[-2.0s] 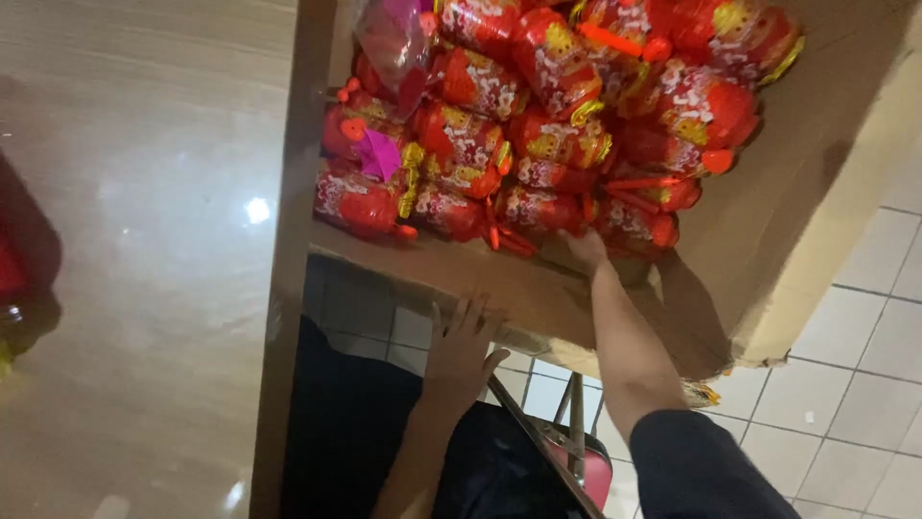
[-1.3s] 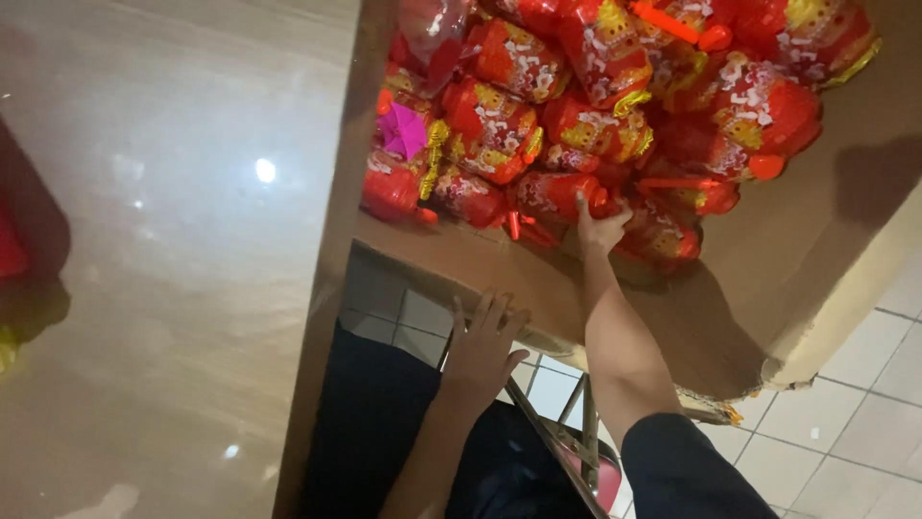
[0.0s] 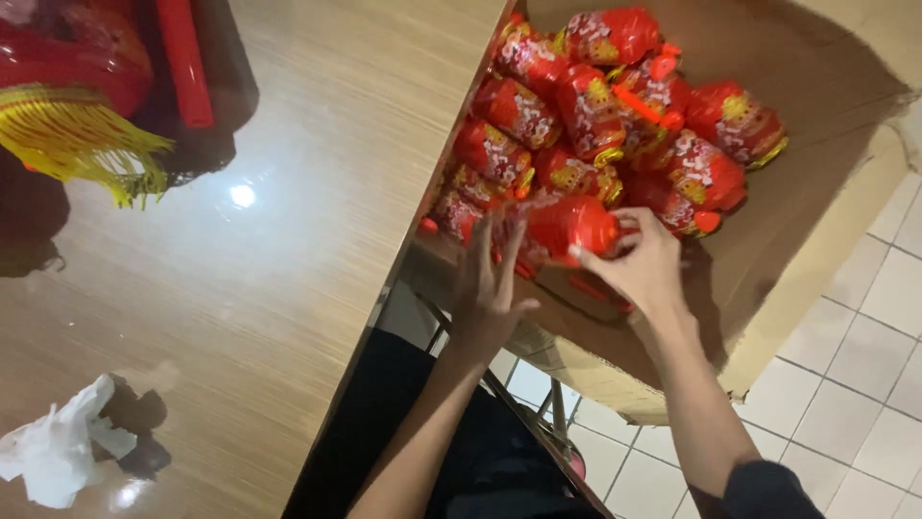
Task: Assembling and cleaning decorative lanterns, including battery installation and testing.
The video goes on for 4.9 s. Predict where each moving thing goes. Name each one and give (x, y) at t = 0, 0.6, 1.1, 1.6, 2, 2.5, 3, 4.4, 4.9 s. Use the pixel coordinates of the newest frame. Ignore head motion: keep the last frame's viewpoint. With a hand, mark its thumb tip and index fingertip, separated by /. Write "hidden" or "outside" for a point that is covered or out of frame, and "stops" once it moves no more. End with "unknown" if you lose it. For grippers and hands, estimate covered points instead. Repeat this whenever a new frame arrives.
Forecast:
red lantern with yellow tassel: (562, 228) outside outside outside outside outside outside outside outside
crumpled white tissue: (60, 447) (60, 447) (60, 447) (44, 476) outside outside outside outside outside
left hand: (536, 301)/(526, 221) outside outside outside outside outside outside outside outside
right hand: (590, 256)/(621, 219) (591, 447)/(564, 298) outside outside outside outside outside outside outside

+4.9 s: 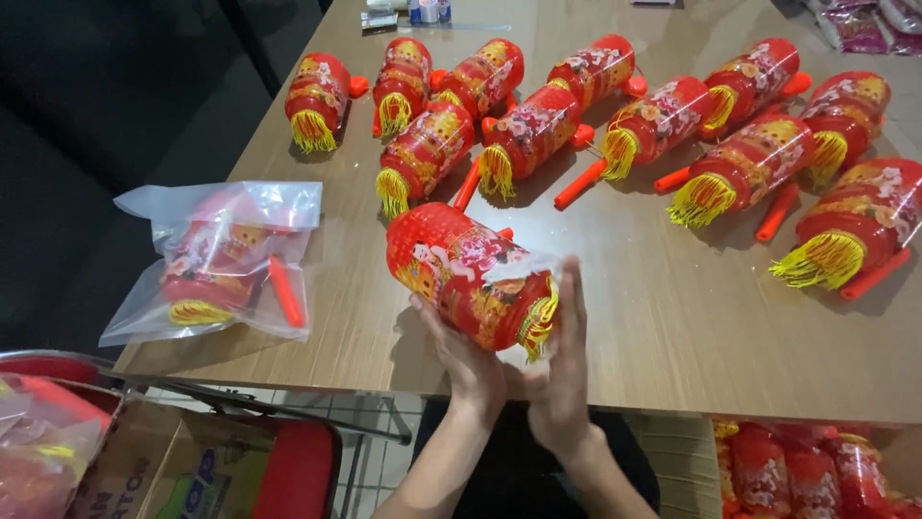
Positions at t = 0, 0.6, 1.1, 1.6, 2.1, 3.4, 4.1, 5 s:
red lantern with yellow tassel: (468, 277) (504, 303) (507, 290) (507, 296) (505, 297) (510, 319) (489, 300) (532, 323)
crumpled white tissue: (524, 267) (519, 256) (570, 244) (518, 244) hidden (559, 247) (544, 256) (565, 241)
left hand: (412, 306)/(444, 264) (477, 291)/(494, 261) (544, 327)/(465, 232) (539, 338)/(483, 245) (523, 331)/(492, 259) (471, 315)/(505, 279) (452, 282)/(488, 260) (484, 315)/(527, 283)
right hand: (532, 374)/(567, 280) (518, 294)/(507, 275) (552, 242)/(525, 228) (527, 250)/(509, 231) (505, 293)/(488, 271) (580, 262)/(546, 217) (559, 287)/(563, 224) (592, 223)/(547, 166)

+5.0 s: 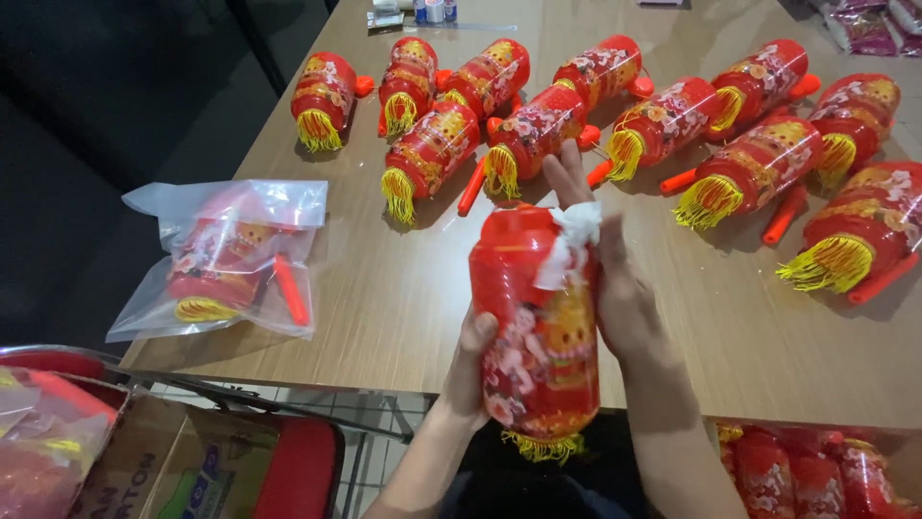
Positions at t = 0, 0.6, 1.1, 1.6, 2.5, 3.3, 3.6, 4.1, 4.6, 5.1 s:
red lantern with yellow tassel: (536, 324) (560, 329) (594, 360) (598, 350) (561, 359) (592, 379) (500, 350) (423, 324) (369, 320) (414, 309)
red lantern handle tube: hidden hidden hidden hidden hidden hidden hidden (524, 328) (510, 286) (567, 248)
small red handle cap: hidden hidden hidden hidden hidden hidden hidden (500, 285) (489, 265) (545, 216)
crumpled white tissue: (571, 242) (649, 307) (670, 278) (615, 257) (595, 262) (606, 292) (564, 245) (508, 266) (527, 320) (591, 275)
left hand: (487, 316)/(530, 284) (571, 403)/(517, 273) (575, 432)/(543, 281) (547, 417)/(535, 285) (519, 442)/(531, 286) (513, 447)/(546, 295) (495, 475)/(520, 339) (407, 459)/(428, 373) (418, 410)/(432, 322) (403, 378)/(400, 259)
right hand: (598, 225)/(552, 167) (658, 309)/(634, 215) (696, 244)/(680, 216) (651, 236)/(610, 205) (598, 264)/(604, 262) (572, 272)/(547, 243) (571, 259)/(552, 230) (520, 286)/(492, 272) (528, 285)/(508, 322) (582, 266)/(569, 286)

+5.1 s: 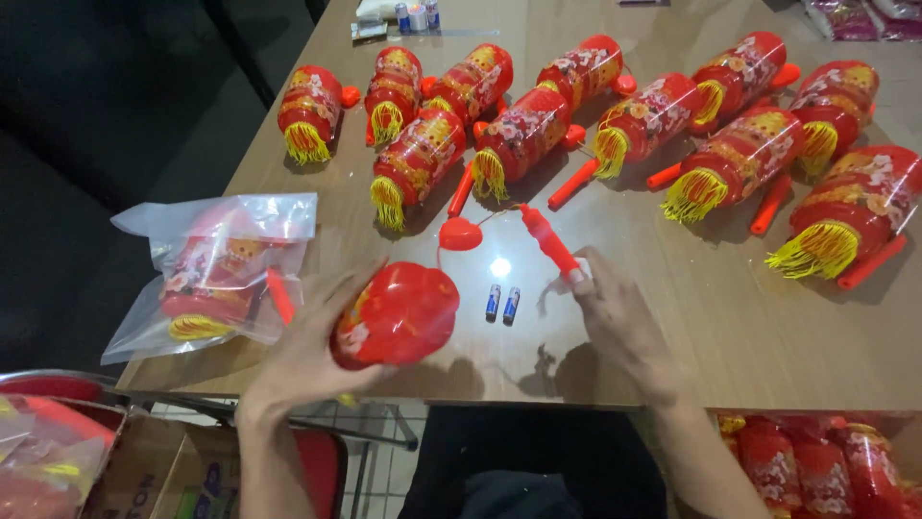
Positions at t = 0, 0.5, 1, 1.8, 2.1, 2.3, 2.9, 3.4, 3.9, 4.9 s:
red lantern with yellow tassel: (395, 317) (369, 322) stops
red lantern handle tube: (553, 247) (543, 271) (525, 264) (539, 267) (542, 268) (540, 270) (554, 243) (564, 229) (567, 232) (535, 253)
small red handle cap: (530, 216) (499, 255) (498, 260) (496, 267) (497, 274) (498, 274) (505, 268) (511, 262) (507, 265) hidden
crumpled white tissue: (579, 272) (586, 291) (564, 256) (590, 264) (589, 268) (583, 265) (653, 237) (613, 228) (634, 206) hidden
left hand: (396, 385)/(388, 266) (503, 285)/(518, 233) (520, 278)/(519, 248) (522, 276)/(505, 263) (530, 283)/(505, 266) (529, 287)/(504, 269) (507, 243)/(490, 252) (539, 273)/(510, 258) (533, 270)/(512, 264) (490, 258)/(496, 244)
right hand: (568, 264)/(558, 284) (556, 277)/(552, 281) (559, 258)/(556, 232) (552, 275)/(560, 253) (545, 287)/(570, 247) (542, 282)/(566, 259) (604, 222)/(614, 222) (597, 223)/(606, 201) (650, 201)/(638, 178) (558, 244)/(546, 249)

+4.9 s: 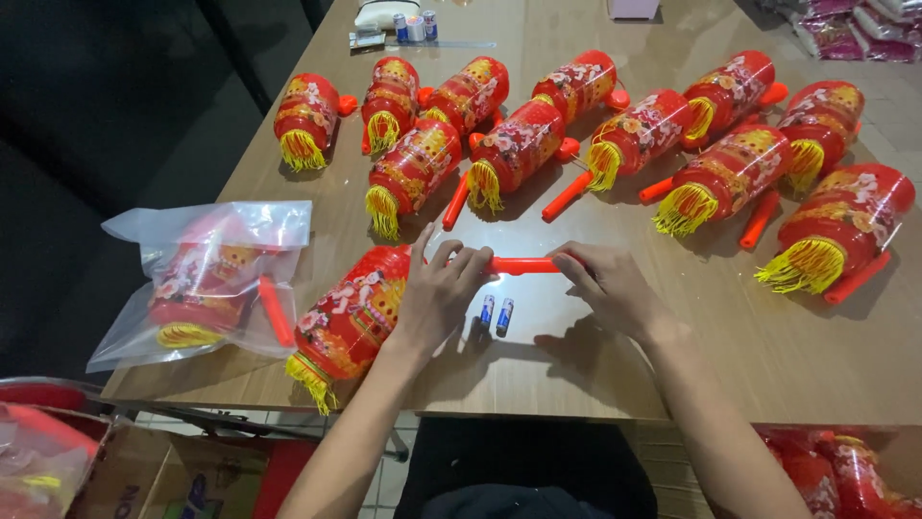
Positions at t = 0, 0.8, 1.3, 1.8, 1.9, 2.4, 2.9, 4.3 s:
red lantern handle tube: (527, 265) (529, 273) (532, 271) (532, 275) (527, 276) (530, 273) (530, 273) (559, 258)
left hand: (483, 269)/(489, 256) (495, 284)/(482, 271) stops
right hand: (550, 257)/(539, 261) (544, 277)/(547, 261) (539, 281)/(549, 261) (540, 286)/(542, 265) (541, 286)/(539, 265) (536, 285)/(538, 259) (537, 284)/(538, 263) (554, 271)/(558, 245)

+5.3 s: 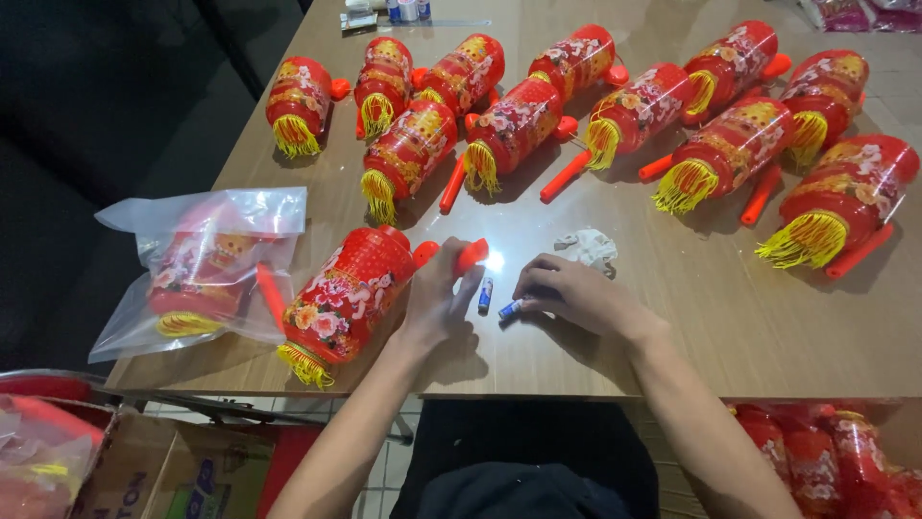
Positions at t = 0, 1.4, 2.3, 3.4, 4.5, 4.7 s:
red lantern handle tube: (470, 257) (467, 255) (492, 275) (494, 288) (460, 261) (485, 276)
blue and white battery: (511, 308) hidden hidden (532, 288) hidden hidden
left hand: (478, 268)/(474, 259) (481, 261)/(472, 249) (501, 279)/(497, 268) (507, 297)/(509, 278) (475, 268)/(471, 270) (490, 281)/(500, 269)
right hand: (525, 304)/(517, 293) (496, 311)/(479, 306) (522, 276)/(515, 269) (516, 293)/(521, 279) (515, 291)/(508, 275) (508, 292)/(508, 267)

